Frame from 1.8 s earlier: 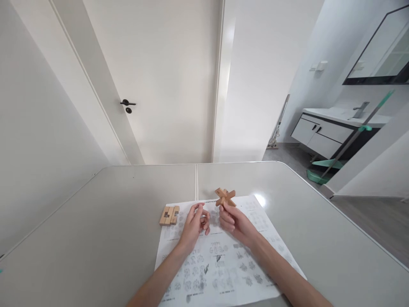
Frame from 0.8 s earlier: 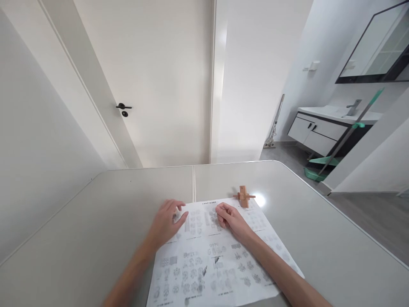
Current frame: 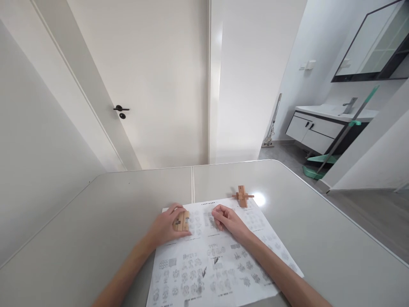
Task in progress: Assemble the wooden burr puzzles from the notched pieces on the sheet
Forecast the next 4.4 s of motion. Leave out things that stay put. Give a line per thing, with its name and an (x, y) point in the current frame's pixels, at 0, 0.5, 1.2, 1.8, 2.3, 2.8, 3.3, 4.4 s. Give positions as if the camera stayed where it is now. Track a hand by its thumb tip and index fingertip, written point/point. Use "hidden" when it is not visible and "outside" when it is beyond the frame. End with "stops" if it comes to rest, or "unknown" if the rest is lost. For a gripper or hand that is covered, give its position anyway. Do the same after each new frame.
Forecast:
light wooden burr puzzle (notched blocks): (181, 222) (204, 227) (201, 218) (200, 221) (201, 220) (201, 222) (201, 223) (196, 214)
left hand: (191, 233)/(187, 214) (215, 243)/(207, 220) (198, 230)/(195, 209) (207, 234)/(203, 214) (207, 236)/(204, 216) (208, 239)/(205, 217) (208, 239)/(205, 216) (201, 223)/(194, 206)
right hand: (213, 211)/(216, 217) (209, 218)/(214, 221) (212, 223)/(212, 221) (208, 223)/(208, 222) (209, 223)/(208, 221) (209, 223)/(207, 223) (207, 222)/(206, 222) (215, 214)/(210, 212)

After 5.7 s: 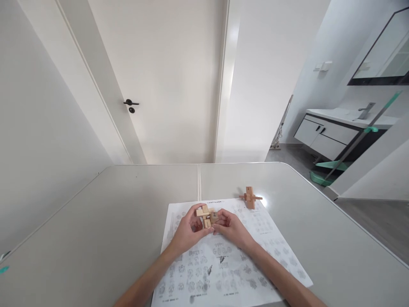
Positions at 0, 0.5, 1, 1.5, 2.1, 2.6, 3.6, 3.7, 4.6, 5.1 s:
dark wooden burr puzzle (flat slotted pieces): (250, 198) (250, 198) (250, 198) (250, 198) (250, 198) (250, 198) (250, 198) (250, 198) (231, 204) (220, 207)
light wooden burr puzzle (notched blocks): (206, 216) (206, 214) (209, 219) (209, 219) (210, 222) (209, 217) (236, 198) stops
left hand: (213, 228)/(207, 207) (212, 226)/(205, 205) (214, 234)/(210, 212) (215, 233)/(210, 211) (216, 234)/(212, 213) (213, 229)/(210, 208) (206, 216)/(205, 210) (206, 216)/(206, 212) (204, 217)/(206, 217) (210, 223)/(207, 207)
right hand: (211, 225)/(216, 223) (218, 216)/(208, 213) (216, 222)/(211, 213) (217, 217)/(209, 211) (216, 216)/(212, 224) (216, 214)/(218, 226) (225, 203)/(226, 211) (228, 201)/(229, 210) unknown

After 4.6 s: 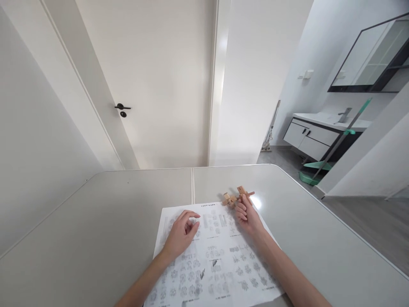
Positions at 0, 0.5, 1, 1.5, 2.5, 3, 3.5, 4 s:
dark wooden burr puzzle (flat slotted pieces): (225, 207) (213, 211) (200, 222) (201, 223) (204, 219) stops
left hand: (198, 222)/(200, 222) (204, 228)/(200, 212) (207, 236)/(201, 210) (209, 236)/(202, 211) (203, 234)/(196, 211) (184, 223)/(177, 206) (181, 223)/(175, 206) (201, 223)/(205, 218)

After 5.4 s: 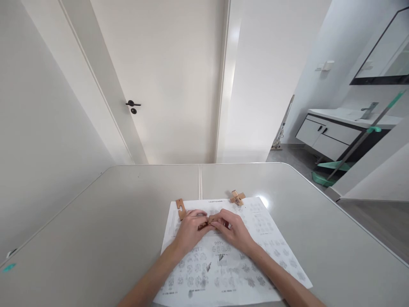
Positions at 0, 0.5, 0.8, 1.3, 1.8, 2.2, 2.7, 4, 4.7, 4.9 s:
dark wooden burr puzzle (flat slotted pieces): (209, 222) (214, 222) (215, 222) (183, 213) (179, 214) (177, 212) (183, 212) (176, 211) stops
light wooden burr puzzle (notched blocks): (237, 198) (237, 198) (237, 198) (237, 198) (237, 198) (237, 197) (238, 197) (213, 216) (211, 216) (209, 217)
left hand: (214, 225)/(212, 228) (217, 231)/(213, 224) (211, 225)/(206, 228) (169, 208)/(168, 209) (173, 211)/(169, 209) (176, 213)/(173, 206) (190, 216)/(188, 203) (214, 223)/(215, 211) (218, 225)/(213, 207) (215, 227)/(209, 207)
right hand: (214, 221)/(212, 225) (225, 206)/(228, 215) (223, 208)/(227, 219) (193, 203)/(200, 215) (185, 202)/(189, 205) (217, 198)/(217, 199) (238, 203)/(242, 192) (220, 221)/(218, 215) (219, 222)/(218, 218) (222, 217)/(218, 210)

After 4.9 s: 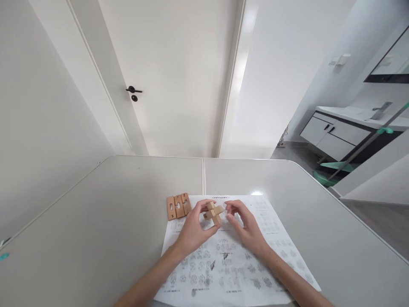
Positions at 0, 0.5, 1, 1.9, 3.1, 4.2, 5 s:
light wooden burr puzzle (notched blocks): (214, 213) (218, 222) (219, 228) (217, 214) (220, 218) (221, 211) (220, 214)
left hand: (220, 225)/(215, 203) (226, 238)/(221, 210) (229, 253)/(226, 220) (226, 228)/(220, 204) (225, 230)/(223, 208) (202, 211)/(201, 198) (214, 222)/(214, 218)
right hand: (229, 215)/(224, 206) (228, 221)/(224, 222) (224, 238)/(225, 241) (225, 219)/(225, 223) (229, 214)/(235, 238) (232, 208)/(235, 227) (230, 209)/(234, 230)

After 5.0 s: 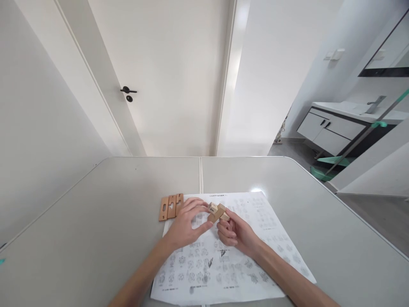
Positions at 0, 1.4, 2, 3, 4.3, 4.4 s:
dark wooden burr puzzle (flat slotted pieces): (171, 206) (171, 206) (158, 213) (162, 213) (174, 247) (178, 248)
light wooden burr puzzle (notched blocks): (217, 212) (193, 212) (189, 213) stops
left hand: (211, 221)/(211, 216) (180, 198)/(176, 206) (174, 220)/(171, 199) (180, 221)/(177, 200) (180, 262)/(181, 227) (184, 264)/(184, 228)
right hand: (226, 208)/(231, 228) (202, 222)/(201, 215) (224, 225)/(220, 227) (232, 219)/(231, 221) stops

